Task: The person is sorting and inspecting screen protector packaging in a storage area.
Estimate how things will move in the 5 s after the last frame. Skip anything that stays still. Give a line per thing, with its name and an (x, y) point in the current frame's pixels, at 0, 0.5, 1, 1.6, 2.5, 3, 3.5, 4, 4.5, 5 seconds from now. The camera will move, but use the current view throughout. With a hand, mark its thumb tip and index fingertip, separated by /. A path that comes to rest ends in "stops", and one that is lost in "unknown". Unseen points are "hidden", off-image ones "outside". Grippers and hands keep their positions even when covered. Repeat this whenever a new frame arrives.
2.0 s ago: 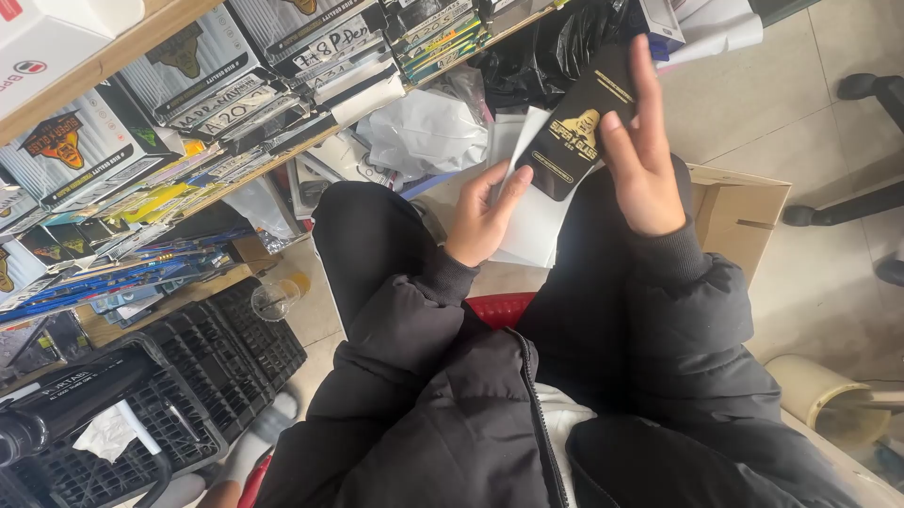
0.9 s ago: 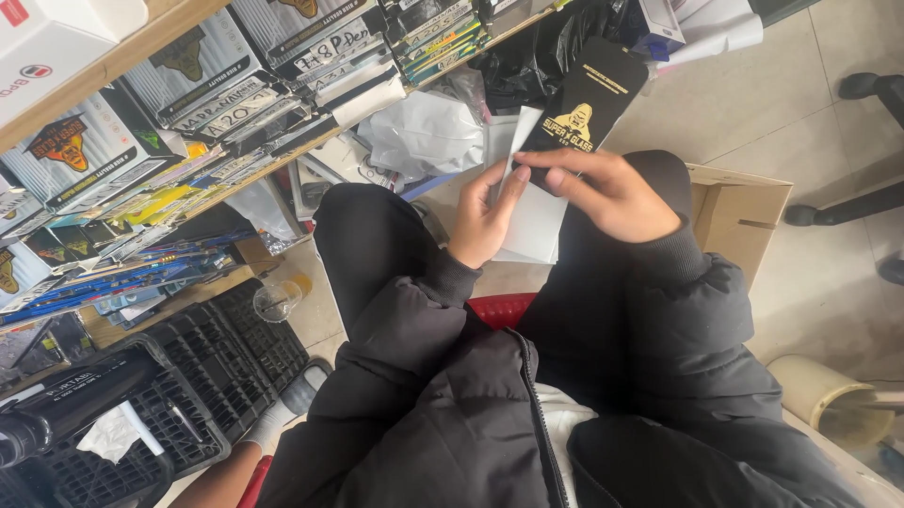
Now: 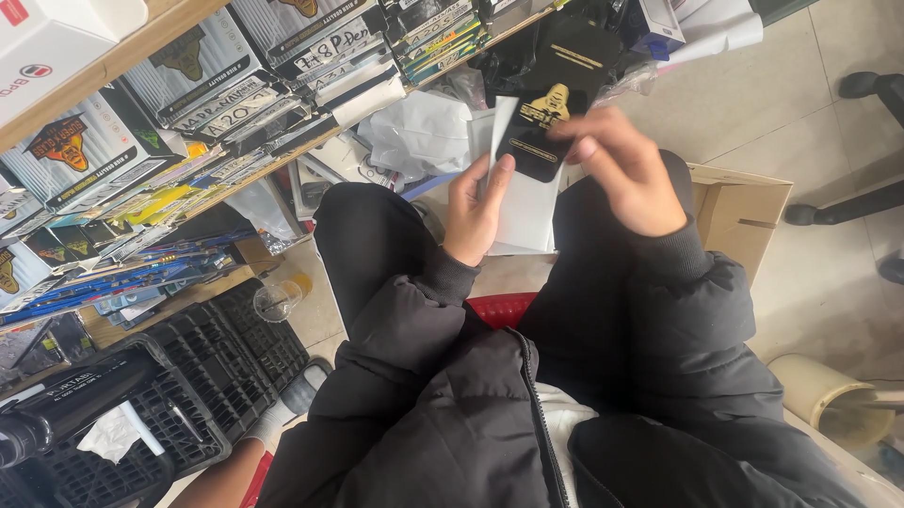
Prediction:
black screen protector with gold logo: (557, 102) (582, 113) (592, 123) (588, 116) (620, 90) (581, 127) (553, 149) hidden hidden hidden
white protector sleeve: (523, 198) (530, 206) (531, 198) (540, 210) (544, 223) (537, 223) (532, 222) (535, 209) (756, 188) (647, 259)
stack of white sleeved screen protectors: (514, 190) (522, 195) (519, 177) (518, 170) (518, 153) (513, 154) (504, 148) (516, 141) (536, 183) (549, 186)
left hand: (513, 159)/(528, 148) (524, 175)/(536, 157) (535, 183)/(522, 203) (546, 187)/(551, 177) (540, 180)/(541, 189) (533, 174)/(544, 176) (529, 172)/(536, 175) (517, 163)/(532, 160) (525, 167)/(547, 170) (545, 171)/(558, 160)
right hand: (584, 140)/(556, 127) (545, 182)/(522, 148) (628, 104)/(664, 35) (600, 123)/(609, 90) (627, 109)/(656, 55) (584, 146)/(649, 39) (568, 160)/(565, 111) (555, 172)/(551, 150) (803, 187)/(807, 214) (643, 262)/(640, 254)

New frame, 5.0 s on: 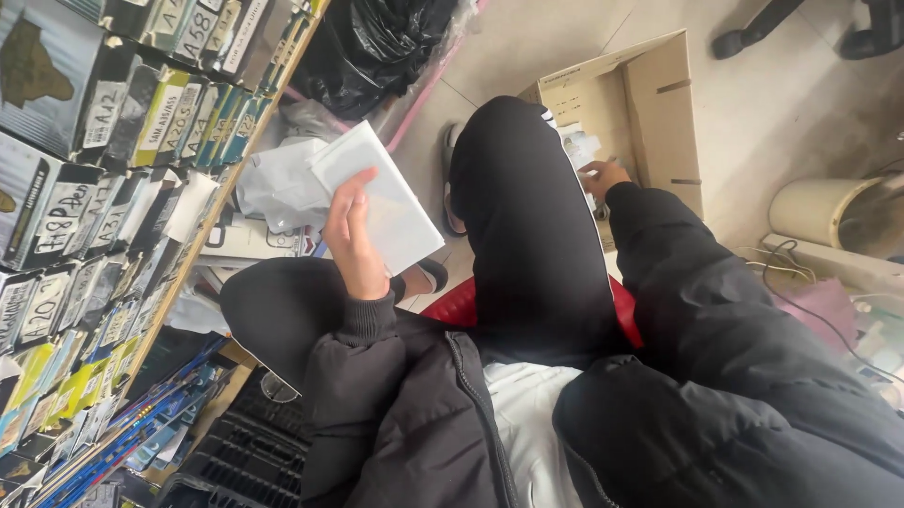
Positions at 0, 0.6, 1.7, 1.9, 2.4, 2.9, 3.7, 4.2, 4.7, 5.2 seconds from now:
black screen protector with gold logo: hidden hidden (386, 112) (368, 110) (380, 100) (342, 154) (324, 131) (313, 147) (309, 141) (329, 142)
white protector sleeve: hidden hidden (370, 202) (358, 197) (342, 200) (353, 235) (363, 221) (339, 242) (340, 239) (356, 237)
stack of white sleeved screen protectors: (377, 200) (353, 208) (348, 228) (342, 224) (350, 234) (344, 240) (354, 222) (327, 240) (330, 238) (345, 233)
left hand: (360, 192)/(375, 169) (350, 205)/(334, 176) (354, 217)/(343, 248) (336, 215)/(357, 204) (325, 214)/(349, 195) (331, 220)/(356, 216) (332, 209)/(344, 186) (309, 221)/(326, 247) (306, 219)/(333, 211) (327, 213)/(340, 190)
right hand: (584, 178)/(579, 171) (508, 39)/(496, 31) (397, 78)/(405, 99) (376, 105)/(360, 92) (400, 70)/(379, 33) (350, 124)/(334, 60) (341, 212)/(311, 200) (340, 153)/(315, 114) (346, 166)/(324, 150) (339, 227)/(305, 208)

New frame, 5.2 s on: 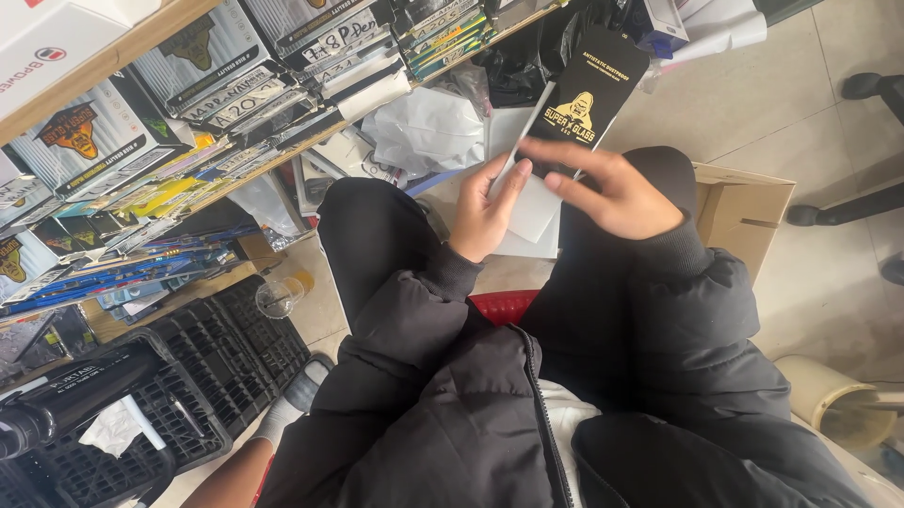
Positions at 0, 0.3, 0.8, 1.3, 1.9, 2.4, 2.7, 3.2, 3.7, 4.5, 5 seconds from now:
black screen protector with gold logo: (581, 107) (593, 114) (571, 98) (577, 105) (559, 90) (591, 114) (593, 114) (562, 97) (588, 112) (587, 135) (612, 107)
white protector sleeve: (530, 198) (537, 201) (527, 196) (530, 197) (522, 192) (534, 203) (535, 203) (524, 193) (535, 204) (547, 223) (545, 207)
stack of white sleeved screen protectors: (523, 189) (525, 193) (519, 187) (520, 189) (513, 182) (526, 192) (526, 192) (516, 183) (524, 192) (522, 162) (516, 156)
left hand: (526, 164)/(539, 152) (534, 169)/(549, 171) (521, 162)/(532, 170) (522, 163)/(532, 173) (509, 158)/(521, 145) (531, 170)/(531, 191) (533, 171)/(546, 171) (515, 158)/(527, 140) (532, 168)/(543, 174) (538, 176)/(546, 178) (527, 166)/(534, 173)
right hand: (546, 181)/(523, 149) (581, 138)/(570, 93) (551, 177)/(523, 151) (607, 106)/(672, 35) (559, 163)/(538, 157) (566, 151)/(556, 101) (574, 146)/(559, 110) (550, 170)/(524, 150) (620, 101)/(689, 31) (609, 126)/(599, 100) (642, 99)/(664, 125)

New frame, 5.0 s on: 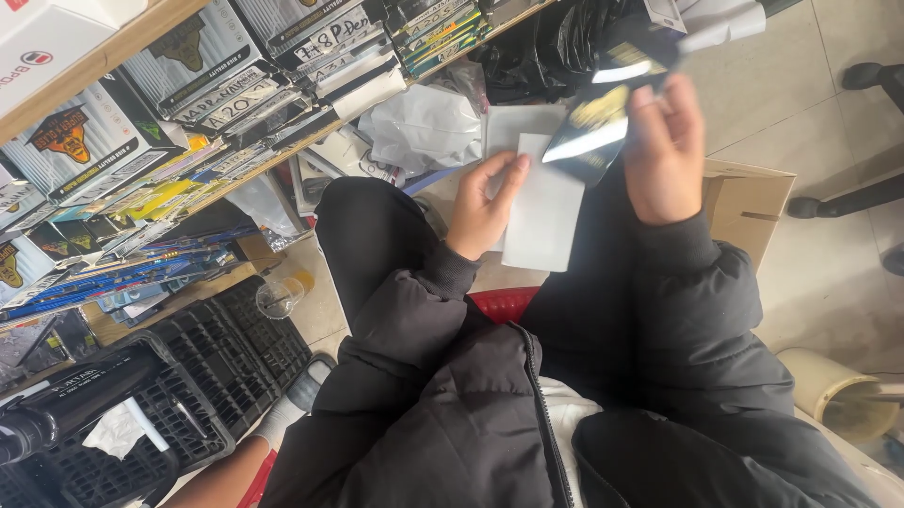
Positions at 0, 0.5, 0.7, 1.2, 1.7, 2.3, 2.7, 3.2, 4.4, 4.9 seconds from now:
black screen protector with gold logo: (610, 102) (626, 79) (602, 102) (563, 126) hidden hidden hidden hidden hidden hidden
white protector sleeve: (544, 203) (546, 206) (542, 208) (535, 207) (558, 177) (721, 209) (636, 257) hidden hidden hidden
stack of white sleeved screen protectors: (514, 152) (512, 144) (512, 144) (505, 142) (509, 140) (552, 169) (567, 178) (579, 184) (543, 172) (543, 168)
left hand: (525, 162)/(532, 170) (529, 164)/(534, 175) (529, 164)/(532, 176) (523, 161)/(531, 170) (512, 152)/(528, 156) (546, 155)/(547, 136) (568, 160)/(565, 131) (578, 171)/(560, 106) (556, 193)/(555, 180) (562, 189)/(567, 193)
right hand: (641, 93)/(663, 119) (647, 90)/(663, 47) (616, 102)/(625, 72) (577, 128)/(581, 95) (584, 136)/(591, 115) (754, 208)/(749, 224) (649, 263)/(655, 257) (766, 168)/(767, 157) (600, 147)/(606, 151) (706, 94)/(690, 133)

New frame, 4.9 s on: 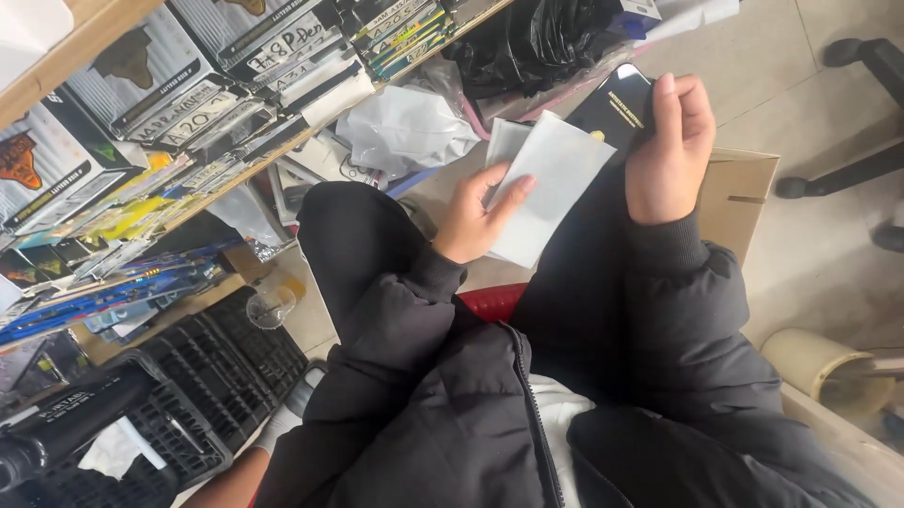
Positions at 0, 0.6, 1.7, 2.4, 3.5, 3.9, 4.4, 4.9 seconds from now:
black screen protector with gold logo: (613, 116) (634, 94) (577, 115) (575, 105) (570, 95) (579, 116) (577, 104) (540, 82)
white protector sleeve: (548, 189) (526, 179) (526, 217) (520, 215) (517, 209) (524, 218) (518, 213) (507, 199)
stack of white sleeved screen protectors: (511, 164) (501, 162) (507, 185) (504, 183) (500, 183) (507, 189) (502, 184) (490, 181)
left hand: (531, 184)/(537, 188) (516, 164)/(531, 155) (519, 183)/(528, 165) (516, 172)/(518, 191) (506, 171)/(519, 152) (525, 179)/(517, 201) (509, 177)/(519, 157) (495, 158)/(507, 136)
right hand: (668, 80)/(656, 121) (685, 79)/(676, 33) (627, 98)/(650, 29) (617, 98)/(657, 28) (532, 177)/(505, 147) (616, 98)/(644, 29) (549, 148)/(528, 121) (536, 175)/(509, 152)

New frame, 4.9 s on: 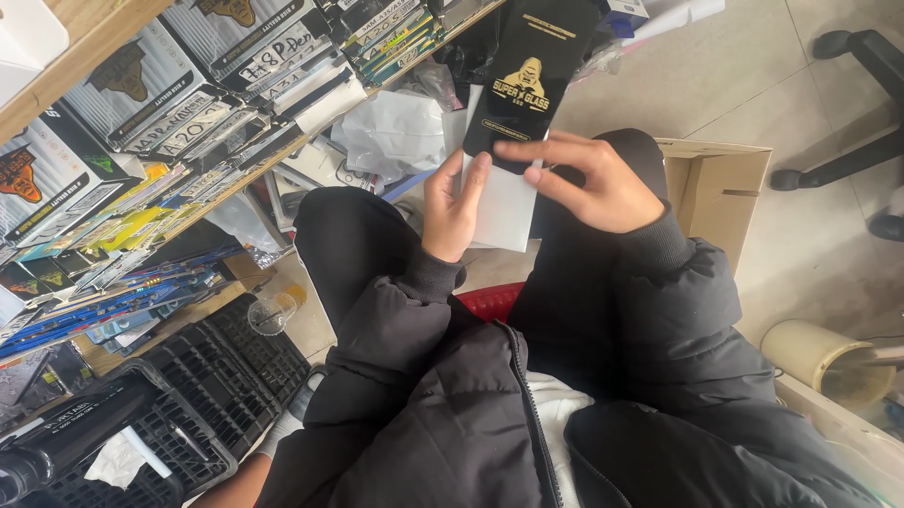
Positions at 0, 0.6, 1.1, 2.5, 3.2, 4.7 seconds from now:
black screen protector with gold logo: (528, 82) (571, 116) (565, 104) (583, 82) (530, 140) hidden
white protector sleeve: (500, 198) (519, 220) (517, 214) (523, 214) (520, 217) (635, 234)
stack of white sleeved screen protectors: (483, 181) (502, 189) (497, 183) (482, 149) (483, 152) (527, 177)
left hand: (487, 158)/(498, 136) (518, 178)/(512, 200) (510, 172)/(517, 182) (508, 171)/(518, 161) (511, 171)/(523, 165) (529, 161)/(532, 141)
right hand: (527, 174)/(500, 152) (593, 97)/(647, 19) (562, 128)/(560, 72) (589, 109)/(606, 86) (553, 142)/(546, 123) (641, 242)/(644, 229)

